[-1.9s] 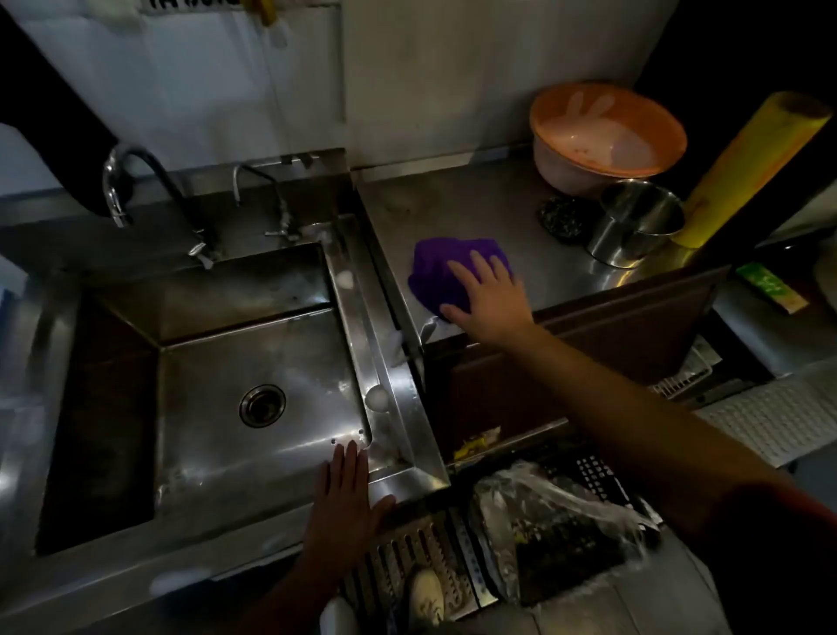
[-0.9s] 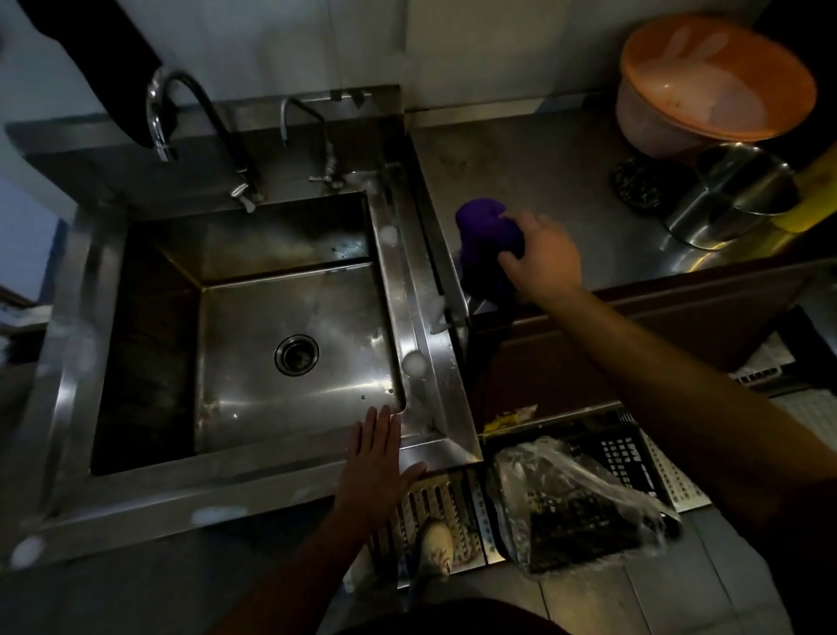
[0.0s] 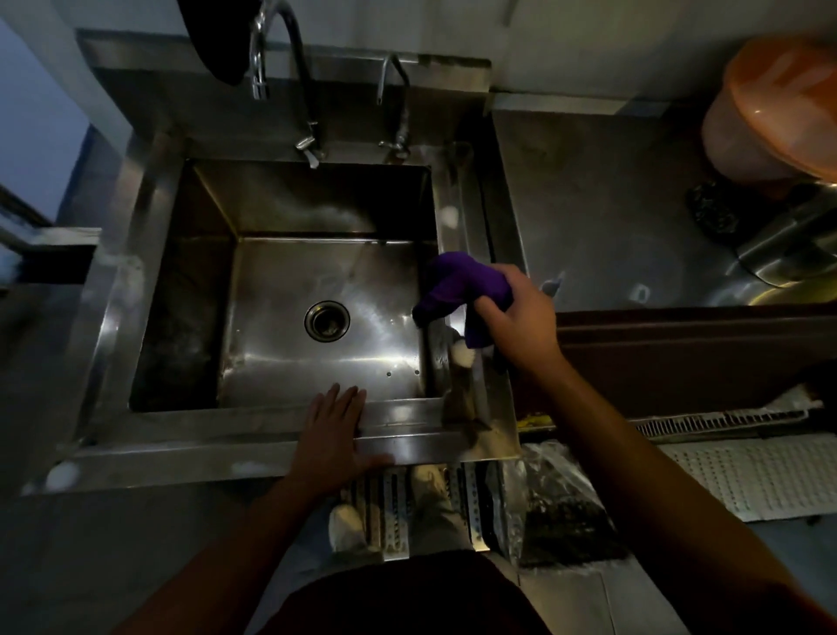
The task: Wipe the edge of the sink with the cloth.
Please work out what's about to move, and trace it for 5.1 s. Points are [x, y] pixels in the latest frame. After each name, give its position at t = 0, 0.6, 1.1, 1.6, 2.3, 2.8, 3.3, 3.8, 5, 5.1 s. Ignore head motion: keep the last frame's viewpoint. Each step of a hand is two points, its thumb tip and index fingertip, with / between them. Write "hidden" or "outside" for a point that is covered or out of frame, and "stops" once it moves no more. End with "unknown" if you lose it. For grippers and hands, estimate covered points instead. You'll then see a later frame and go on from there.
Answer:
purple cloth: [466, 288] [428, 165] [440, 193] [446, 248] [443, 214] [448, 250] [450, 295] [443, 201] [441, 176] [437, 177]
left hand: [396, 456]/[363, 397] [399, 450]/[370, 392] [397, 446]/[369, 391] stops
right hand: [477, 299]/[484, 273] [447, 174]/[440, 142] [425, 204]/[430, 191] [436, 266]/[438, 248] [427, 238]/[431, 212] [433, 273]/[437, 256] [436, 313]/[440, 297] [427, 219]/[431, 201] [448, 197]/[443, 175] [447, 194]/[442, 172]

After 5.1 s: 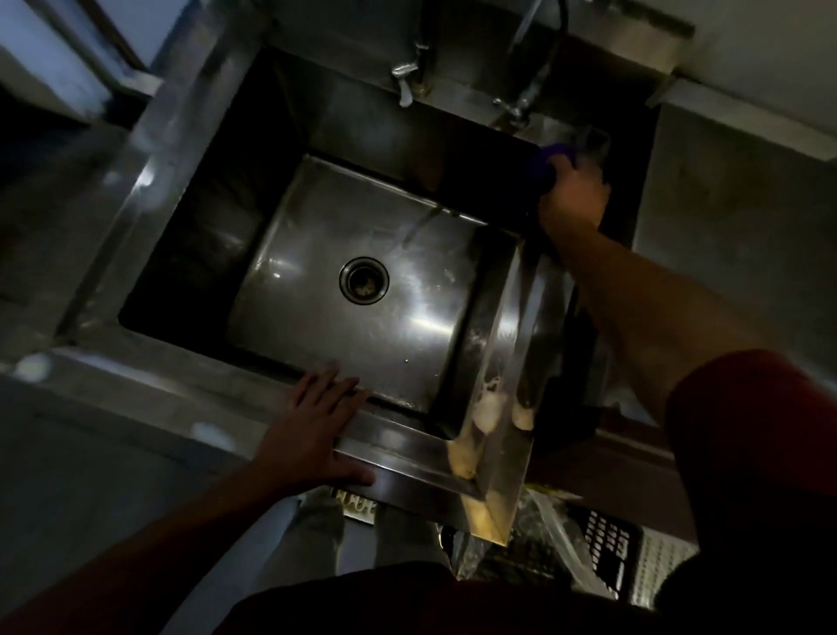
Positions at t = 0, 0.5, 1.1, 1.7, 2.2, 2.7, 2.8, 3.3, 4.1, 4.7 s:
purple cloth: [551, 170] [530, 264] [469, 443] [499, 424] [394, 439] [506, 404] [512, 379] [459, 483] [416, 468] [392, 433]
left hand: [376, 477]/[366, 396] [374, 476]/[364, 396] [369, 481]/[363, 394] [345, 481]/[351, 389] [345, 474]/[350, 387] [347, 476]/[352, 385] [345, 476]/[351, 385] [344, 482]/[353, 387] [185, 373]/[197, 339] [186, 375]/[197, 342]
right hand: [553, 196]/[559, 166] [520, 270]/[521, 255] [439, 457]/[454, 429] [471, 449]/[486, 415] [365, 452]/[379, 420] [489, 410]/[515, 375] [493, 383]/[516, 352] [432, 486]/[456, 459] [383, 472]/[410, 447] [407, 456]/[426, 424]

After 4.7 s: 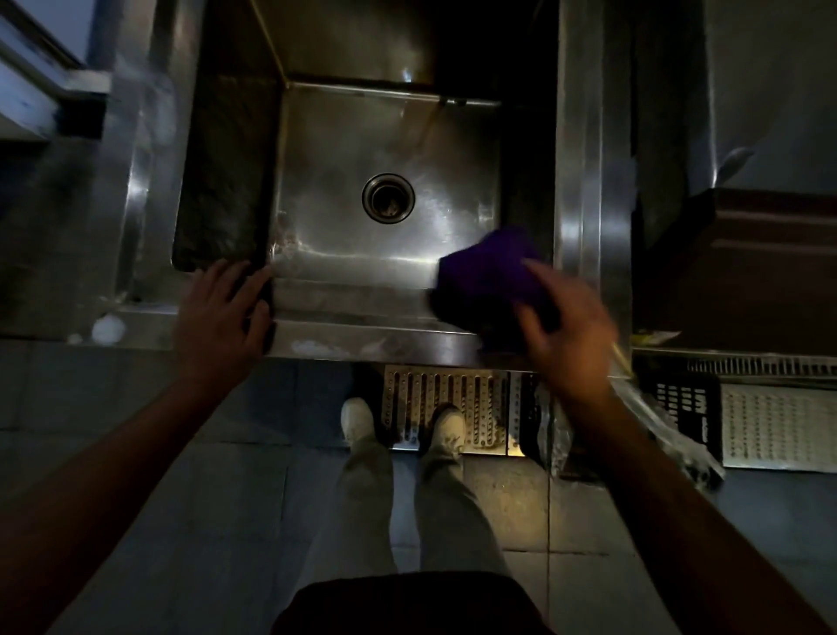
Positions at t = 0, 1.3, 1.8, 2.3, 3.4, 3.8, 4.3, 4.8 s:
purple cloth: [494, 288] [473, 318] [318, 306] [303, 315] [251, 288] [217, 276] [213, 286] [371, 320]
left hand: [261, 298]/[258, 266] [217, 293]/[210, 263] [211, 293]/[211, 264] [194, 304]/[196, 277] [224, 363]/[183, 324] [237, 372]/[176, 336] [224, 379]/[174, 341] [220, 380]/[175, 340]
right hand: [518, 304]/[529, 268] [446, 319]/[459, 306] [306, 297]/[327, 287] [278, 354]/[269, 312] [222, 300]/[223, 267] [192, 282]/[188, 258] [190, 304]/[183, 278] [386, 368]/[354, 349]

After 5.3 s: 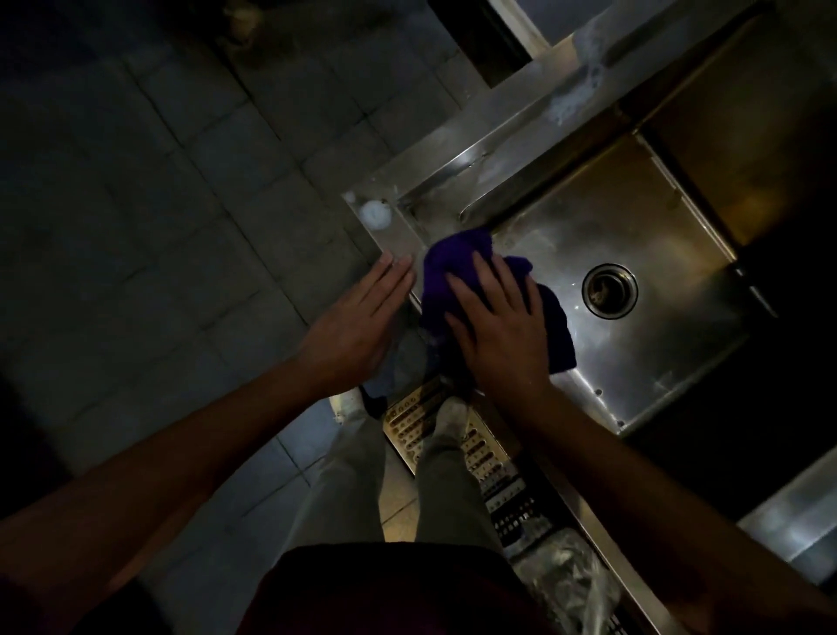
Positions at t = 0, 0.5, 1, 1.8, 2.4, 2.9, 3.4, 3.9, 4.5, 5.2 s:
purple cloth: [487, 301] [482, 248] [540, 396] [540, 390] [489, 252] [374, 198] [488, 140] [392, 233] [491, 142] [423, 198]
left hand: [393, 330]/[406, 273] [395, 334]/[408, 271] [400, 342]/[407, 272] [395, 342]/[406, 271] [393, 337]/[405, 269] [410, 348]/[417, 288] [422, 363]/[417, 285] [454, 400]/[461, 346] [456, 404]/[465, 332] [458, 399]/[462, 335]
right hand: [454, 311]/[456, 274] [482, 239]/[491, 210] [511, 450]/[500, 412] [524, 432]/[510, 397] [487, 249]/[486, 226] [346, 216]/[332, 195] [461, 148]/[469, 123] [367, 247]/[347, 224] [473, 140]/[481, 113] [426, 207]/[428, 177]

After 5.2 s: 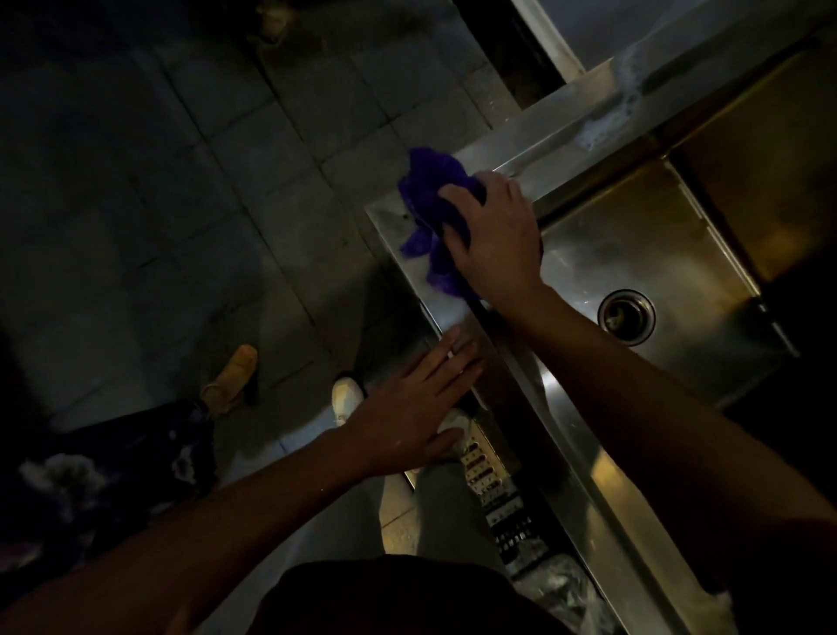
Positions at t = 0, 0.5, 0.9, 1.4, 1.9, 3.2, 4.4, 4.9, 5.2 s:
purple cloth: [445, 216] [481, 276] [480, 280] [506, 329] [509, 127] [590, 110] [596, 118] [547, 130] [639, 74]
left hand: [466, 425]/[475, 359] [452, 413]/[462, 353] [420, 368]/[432, 289] [408, 341]/[430, 284] [440, 252]/[415, 188] [442, 247]/[414, 188] [444, 258]/[410, 188] [465, 221]/[435, 160] [467, 218]/[437, 161]
right hand: [448, 226]/[451, 195] [493, 320]/[497, 284] [491, 321]/[495, 281] [521, 380]/[519, 343] [513, 150]/[505, 119] [559, 117]/[575, 78] [570, 129]/[576, 97] [520, 157]/[536, 117] [612, 92]/[634, 59]

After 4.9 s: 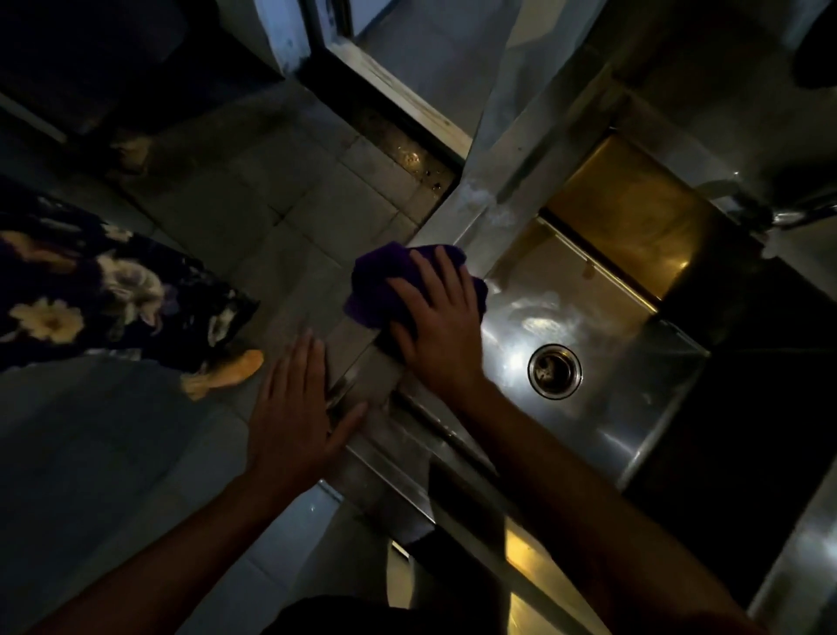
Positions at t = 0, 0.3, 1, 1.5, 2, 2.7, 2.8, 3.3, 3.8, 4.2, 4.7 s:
purple cloth: [411, 285] [476, 211] [572, 114] [499, 183] [457, 235] [496, 190] [451, 253] [496, 244] [585, 79] [459, 237] [404, 361]
left hand: [361, 400]/[314, 342] [361, 399]/[316, 343] [392, 328]/[381, 285] [388, 326]/[379, 286] [383, 327]/[354, 289] [378, 326]/[358, 287] [376, 325]/[359, 284] [376, 325]/[361, 283] [376, 326]/[367, 287] [373, 326]/[365, 289] [328, 356]/[320, 327]
right hand: [394, 317]/[396, 277] [458, 232]/[467, 197] [592, 90]/[600, 69] [480, 188]/[483, 163] [450, 264]/[466, 224] [481, 220]/[499, 182] [443, 283]/[455, 243] [511, 268]/[513, 228] [575, 99]/[602, 71] [452, 268]/[463, 231] [418, 382]/[405, 348]

